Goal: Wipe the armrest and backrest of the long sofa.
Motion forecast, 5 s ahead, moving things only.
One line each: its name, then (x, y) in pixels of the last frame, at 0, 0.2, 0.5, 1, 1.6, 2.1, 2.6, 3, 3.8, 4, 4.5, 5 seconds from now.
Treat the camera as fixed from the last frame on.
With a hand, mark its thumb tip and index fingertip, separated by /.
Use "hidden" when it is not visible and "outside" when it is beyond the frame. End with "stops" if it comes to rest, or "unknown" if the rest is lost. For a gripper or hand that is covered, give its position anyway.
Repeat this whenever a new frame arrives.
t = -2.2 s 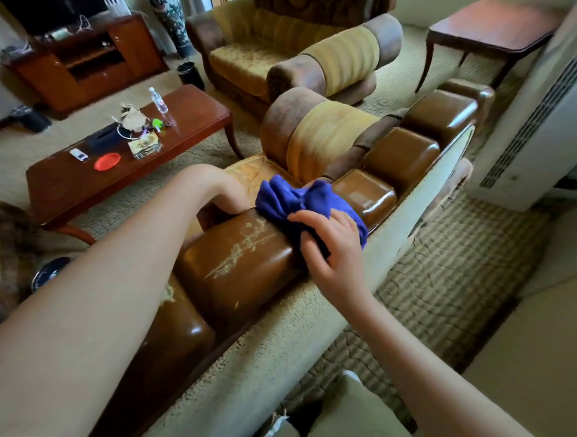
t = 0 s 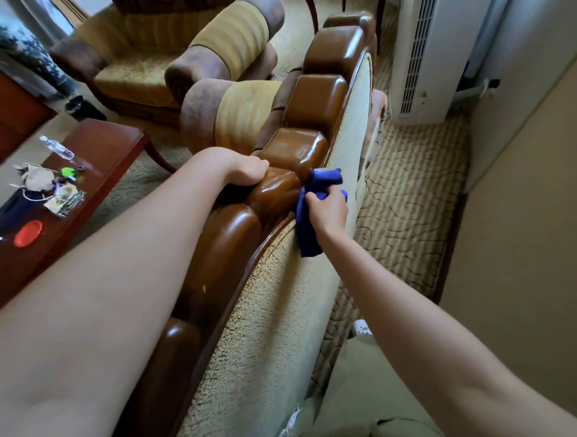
blue cleaning cloth: (316, 207) (303, 224) (267, 286) (281, 242) (131, 259) (151, 240) (196, 214) (157, 247) (159, 247) (160, 236) (203, 198) (173, 258)
right hand: (309, 194)/(313, 191) (298, 211)/(301, 214) (247, 277)/(252, 266) (274, 231)/(275, 228) (133, 268)/(125, 245) (148, 268)/(138, 257) (138, 226)/(167, 227) (119, 273)/(135, 280) (119, 291)/(136, 290) (131, 271)/(156, 271) (162, 195)/(180, 208) (162, 292)/(131, 263)

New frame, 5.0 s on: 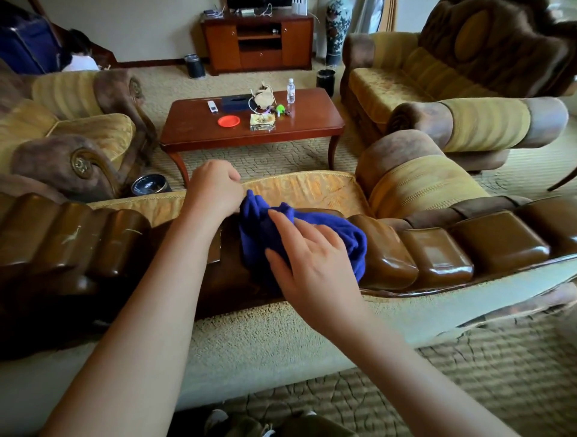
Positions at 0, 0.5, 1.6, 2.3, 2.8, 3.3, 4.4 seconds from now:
blue cleaning cloth: (298, 236) (293, 225) (284, 241) (334, 228) (393, 265) (268, 329) (228, 321)
left hand: (224, 187)/(243, 184) (223, 169)/(245, 165) (189, 193)/(208, 178) (226, 188)/(243, 175) (228, 200)/(253, 187) (234, 194)/(259, 186) (235, 194)/(260, 188)
right hand: (273, 247)/(276, 213) (258, 233)/(258, 217) (235, 219)/(237, 202) (295, 244)/(304, 224) (384, 270)/(403, 256) (223, 322)/(250, 302) (230, 318)/(248, 306)

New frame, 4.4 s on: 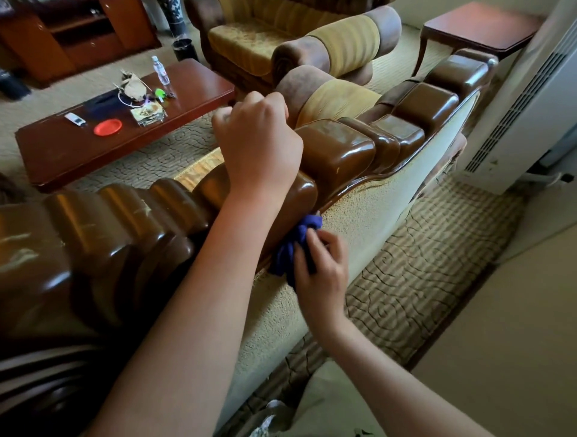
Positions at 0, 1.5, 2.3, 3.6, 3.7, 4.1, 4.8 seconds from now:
blue cleaning cloth: (298, 248) (256, 147) (179, 169) (237, 166) (247, 171) (221, 180) (316, 149)
left hand: (264, 117)/(279, 106) (78, 149)/(110, 156) (3, 128)/(37, 98) (182, 152)/(177, 141) (178, 158)/(168, 143) (184, 158)/(170, 141) (322, 179)/(299, 176)
right hand: (300, 242)/(304, 228) (171, 159)/(182, 166) (136, 196)/(116, 181) (224, 177)/(238, 185) (234, 176)/(239, 186) (189, 192)/(177, 209) (317, 153)/(294, 158)

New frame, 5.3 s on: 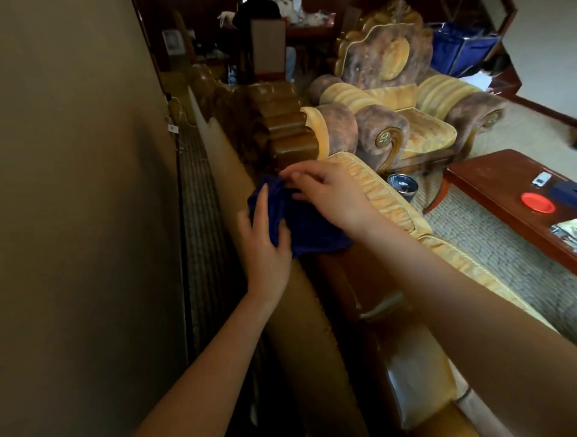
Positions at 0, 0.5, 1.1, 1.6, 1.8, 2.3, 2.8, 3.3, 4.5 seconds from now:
blue cleaning cloth: (299, 219) (300, 193) (295, 208) (299, 217) (308, 179) (303, 179) (311, 162) (316, 131) (325, 131)
left hand: (282, 218)/(261, 185) (281, 206)/(265, 195) (291, 223)/(276, 201) (303, 234)/(287, 204) (305, 194)/(295, 157) (265, 64)/(273, 65) (328, 89)/(307, 103) (321, 67)/(311, 88) (301, 32)/(308, 61)
right hand: (297, 173)/(280, 175) (332, 164)/(344, 145) (313, 166)/(324, 156) (306, 167)/(310, 148) (315, 172)/(309, 151) (282, 164)/(315, 149) (302, 144)/(327, 146) (321, 93)/(326, 115) (319, 109)/(310, 121)

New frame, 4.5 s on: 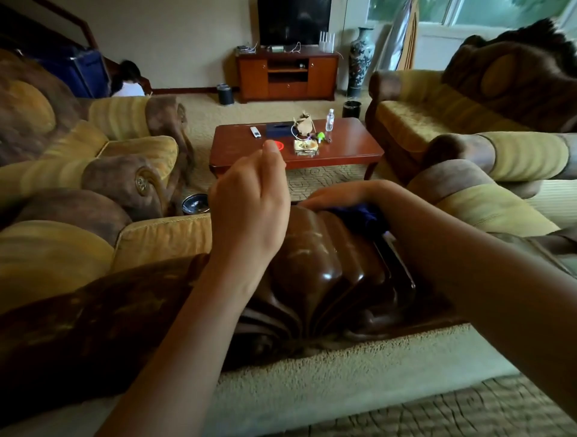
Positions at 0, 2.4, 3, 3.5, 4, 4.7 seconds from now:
blue cleaning cloth: (359, 219) (360, 221) (221, 228) (260, 217) (363, 232) (347, 226)
left hand: (266, 141)/(285, 170) (343, 227)/(336, 244) (225, 238)/(221, 240) (267, 209)/(265, 226) (371, 196)/(384, 189) (244, 221)/(243, 241)
right hand: (293, 209)/(298, 228) (365, 226)/(353, 231) (201, 208)/(234, 218) (219, 179)/(218, 188) (361, 197)/(338, 165) (315, 201)/(313, 185)

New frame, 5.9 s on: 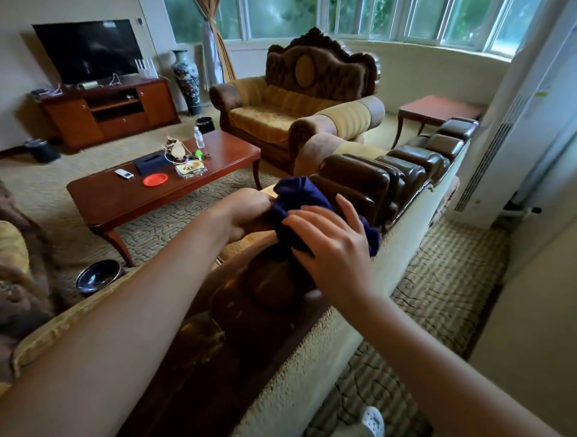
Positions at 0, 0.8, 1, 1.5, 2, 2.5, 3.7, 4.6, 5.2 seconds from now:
blue cleaning cloth: (311, 212) (319, 217) (405, 186) (391, 219) (392, 234) (401, 196) (406, 183) (410, 215) (392, 227)
left hand: (277, 215)/(286, 217) (315, 154)/(321, 147) (384, 165)/(377, 160) (398, 167)/(395, 161) (393, 167)/(399, 142) (381, 146)/(386, 141) (414, 141)/(394, 163) (411, 178)/(407, 177) (412, 177)/(403, 179)
right hand: (292, 241)/(287, 220) (351, 199)/(347, 183) (416, 181)/(422, 165) (386, 212)/(381, 226) (392, 224)/(383, 233) (399, 188)/(395, 198) (426, 165)/(413, 175) (425, 201)/(431, 198) (399, 204)/(399, 200)

